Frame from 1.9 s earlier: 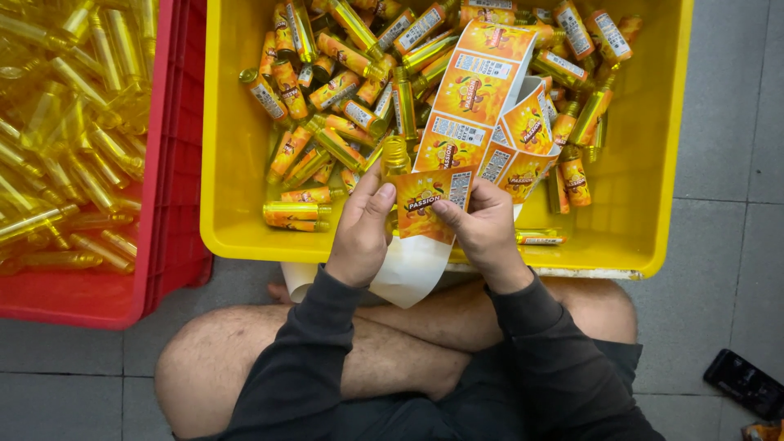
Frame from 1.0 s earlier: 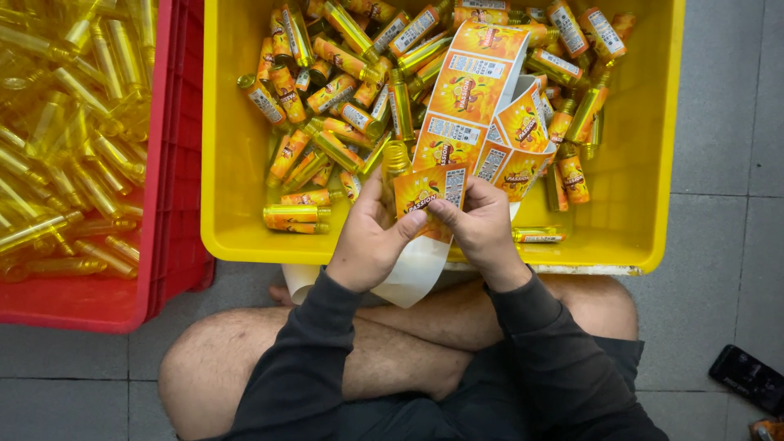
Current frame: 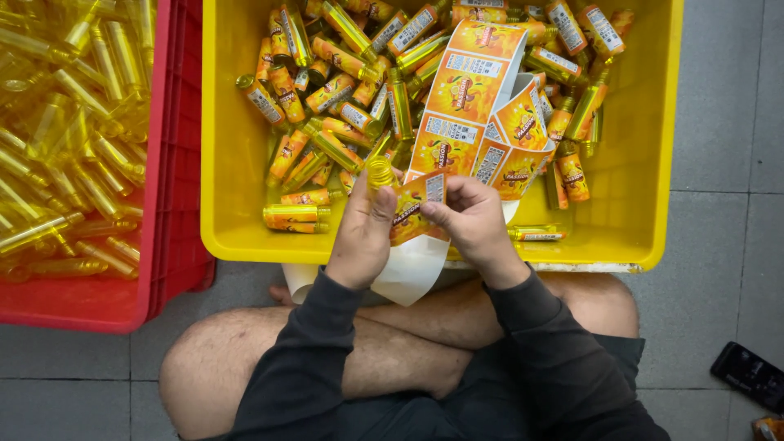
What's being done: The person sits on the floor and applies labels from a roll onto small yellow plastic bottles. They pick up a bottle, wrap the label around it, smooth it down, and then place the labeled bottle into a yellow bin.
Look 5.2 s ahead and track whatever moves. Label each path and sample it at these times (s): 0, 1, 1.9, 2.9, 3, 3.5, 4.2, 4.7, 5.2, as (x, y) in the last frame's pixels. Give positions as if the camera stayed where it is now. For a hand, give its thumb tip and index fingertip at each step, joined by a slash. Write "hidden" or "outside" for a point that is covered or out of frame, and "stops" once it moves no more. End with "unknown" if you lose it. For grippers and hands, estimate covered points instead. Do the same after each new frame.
small yellow plastic bottle: (382, 186) (384, 187) (385, 187) (385, 182) (382, 182) (382, 191) (370, 190) (362, 191) (348, 198)
orange sticker label: (416, 206) (408, 199) (405, 199) (400, 197) (397, 197) (394, 198) (378, 198) (367, 199) (355, 203)
left hand: (381, 191)/(400, 174) (414, 208)/(397, 174) (403, 223)/(390, 169) (398, 214)/(382, 163) (395, 212)/(388, 167) (404, 207)/(393, 181) (405, 200)/(381, 177) (388, 189)/(377, 184) (369, 177)/(367, 183)
right hand: (417, 208)/(428, 194) (419, 200)/(426, 187) (417, 207)/(423, 190) (412, 209)/(417, 190) (410, 210)/(414, 190) (407, 218)/(408, 197) (397, 224)/(399, 197) (395, 230)/(396, 199) (392, 232)/(394, 201)

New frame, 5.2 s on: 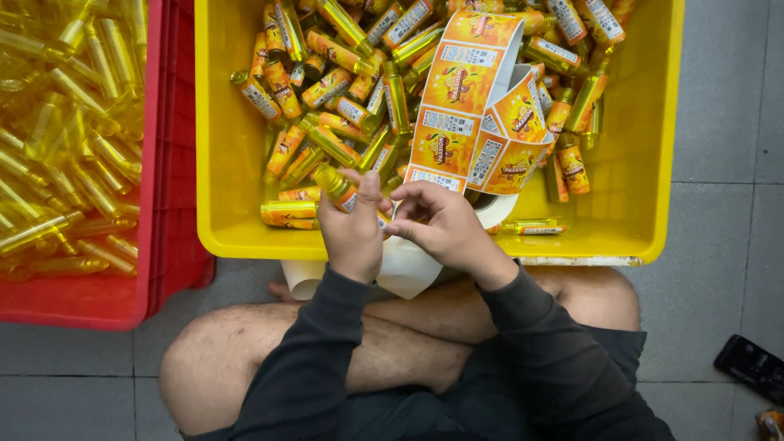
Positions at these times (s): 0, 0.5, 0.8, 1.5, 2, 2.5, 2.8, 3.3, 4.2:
small yellow plastic bottle: (347, 196) (297, 154) (275, 131) stops
roll of orange labels with trailing strip: (453, 113) (448, 115) (445, 113) (431, 117) (430, 114) (446, 129) (456, 134) stops
orange sticker label: (353, 201) (300, 161) (275, 123) (275, 123) (275, 123) hidden hidden hidden hidden
orange sticker label: (432, 183) (418, 194) (424, 192) (409, 191) (396, 216) (485, 212) (159, 244) (8, 199) (288, 180)
left hand: (366, 174)/(364, 180) (357, 145)/(278, 142) (408, 213)/(363, 159) (414, 225)/(411, 167) (395, 250)/(399, 181) (330, 261)/(318, 196) (180, 285)/(109, 253) (34, 233)/outside (208, 220)/(162, 158)
right hand: (390, 229)/(392, 198) (415, 194)/(413, 177) (435, 207)/(455, 169) (422, 220)/(416, 206) (409, 240)/(407, 229) (493, 207)/(487, 217) (196, 325)/(187, 273) (3, 201)/(33, 202) (282, 196)/(283, 180)

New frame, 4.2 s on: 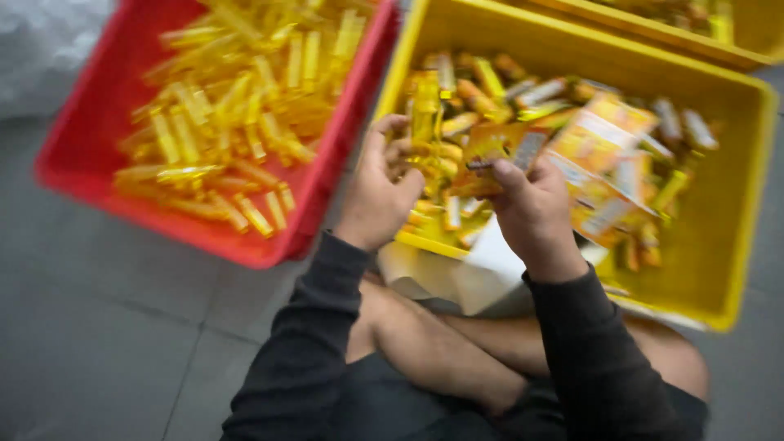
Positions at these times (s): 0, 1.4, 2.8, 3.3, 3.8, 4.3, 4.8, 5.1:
small yellow plastic bottle: (424, 120) (548, 185) (521, 200) (518, 202) (523, 202) stops
orange sticker label: (496, 158) (570, 210) (549, 223) stops
left hand: (414, 178)/(406, 123) (560, 209)/(554, 182) (522, 197)/(515, 172) (515, 195)/(519, 172) (521, 201)/(527, 175) (520, 206)/(531, 184) (524, 205)/(533, 179) (550, 250)/(525, 186)
right hand: (500, 165)/(493, 158) (568, 217)/(566, 220) (550, 219)/(546, 224) (552, 224)/(547, 225) (550, 225)/(544, 226) (548, 225)/(542, 226) (573, 215)/(549, 231) (572, 213)/(543, 224)

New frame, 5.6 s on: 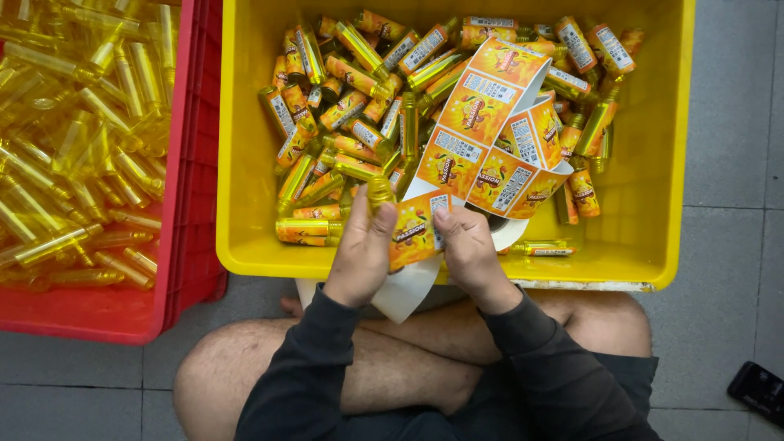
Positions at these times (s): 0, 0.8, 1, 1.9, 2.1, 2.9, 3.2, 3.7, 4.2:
small yellow plastic bottle: (383, 214) (392, 214) (388, 214) (387, 208) (388, 209) (396, 207) stops
left hand: (385, 208)/(399, 188) (424, 255)/(400, 182) (414, 236)/(403, 192) (403, 242)/(384, 184) (410, 215)/(388, 180) (421, 250)/(394, 180) (412, 230)/(408, 189) (411, 227)/(411, 217) (415, 267)/(385, 179)
right hand: (451, 214)/(431, 231) (447, 200)/(430, 220) (447, 210)/(436, 230) (442, 211)/(432, 229) (437, 209)/(425, 227) (446, 203)/(427, 216) (437, 206)/(425, 224) (429, 211)/(424, 233) (442, 202)/(432, 218)

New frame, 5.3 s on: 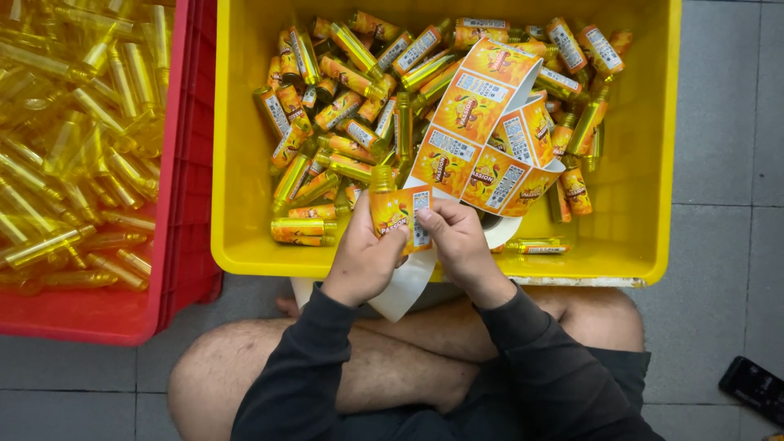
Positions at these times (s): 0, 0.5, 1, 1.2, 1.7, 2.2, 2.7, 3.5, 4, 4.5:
small yellow plastic bottle: (386, 206) (387, 203) (375, 212) (382, 206) (380, 205) (372, 209) (370, 210) (370, 205) (367, 209) (371, 211)
orange sticker label: (402, 219) (404, 215) (392, 226) (395, 219) (392, 215) (384, 216) (379, 217) (379, 209) (370, 216) (373, 216)
left hand: (399, 235)/(394, 187) (403, 225)/(393, 179) (398, 205)/(391, 207) (398, 221)/(389, 192) (392, 218)/(381, 183) (391, 214)/(375, 192) (391, 226)/(376, 195) (386, 211)/(367, 185) (384, 211)/(375, 196) (391, 220)/(374, 194)
right hand: (423, 209)/(417, 225) (429, 202)/(419, 215) (407, 224)/(407, 241) (411, 219)/(408, 235) (406, 224)/(407, 238) (396, 233)/(397, 239) (391, 238)/(391, 243) (392, 236)/(395, 241) (387, 243)/(394, 248) (389, 235)/(394, 245)

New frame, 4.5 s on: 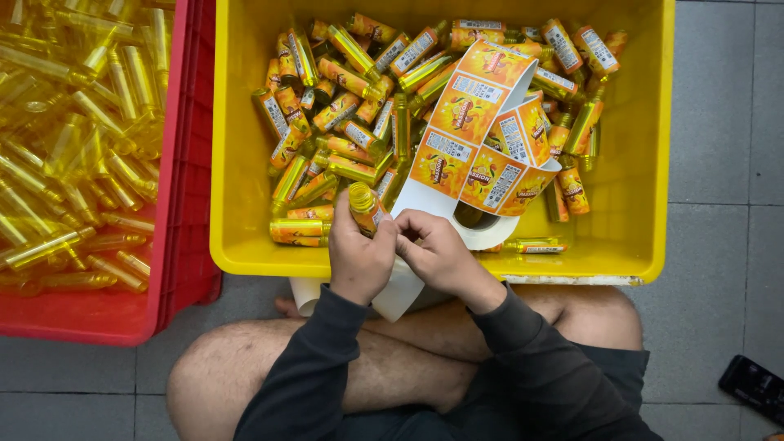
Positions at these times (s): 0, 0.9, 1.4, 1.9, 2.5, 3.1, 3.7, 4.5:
small yellow plastic bottle: (369, 212) (365, 212) (362, 211) (358, 211) (355, 210) (353, 211) (367, 213) (397, 207)
orange sticker label: (371, 217) (367, 218) (365, 217) (362, 217) (358, 217) (356, 216) (380, 218) (411, 207)
left hand: (389, 221)/(372, 195) (386, 220)/(376, 205) (384, 217)/(373, 201) (382, 215)/(369, 199) (384, 216)/(369, 201) (386, 211)/(361, 187) (359, 194)/(354, 188) (407, 212)/(378, 194)
right hand: (388, 235)/(392, 246) (385, 233)/(390, 249) (386, 227)/(392, 254) (386, 226)/(395, 254) (386, 229)/(399, 254) (389, 238)/(386, 250) (391, 231)/(383, 238) (405, 213)/(406, 190)

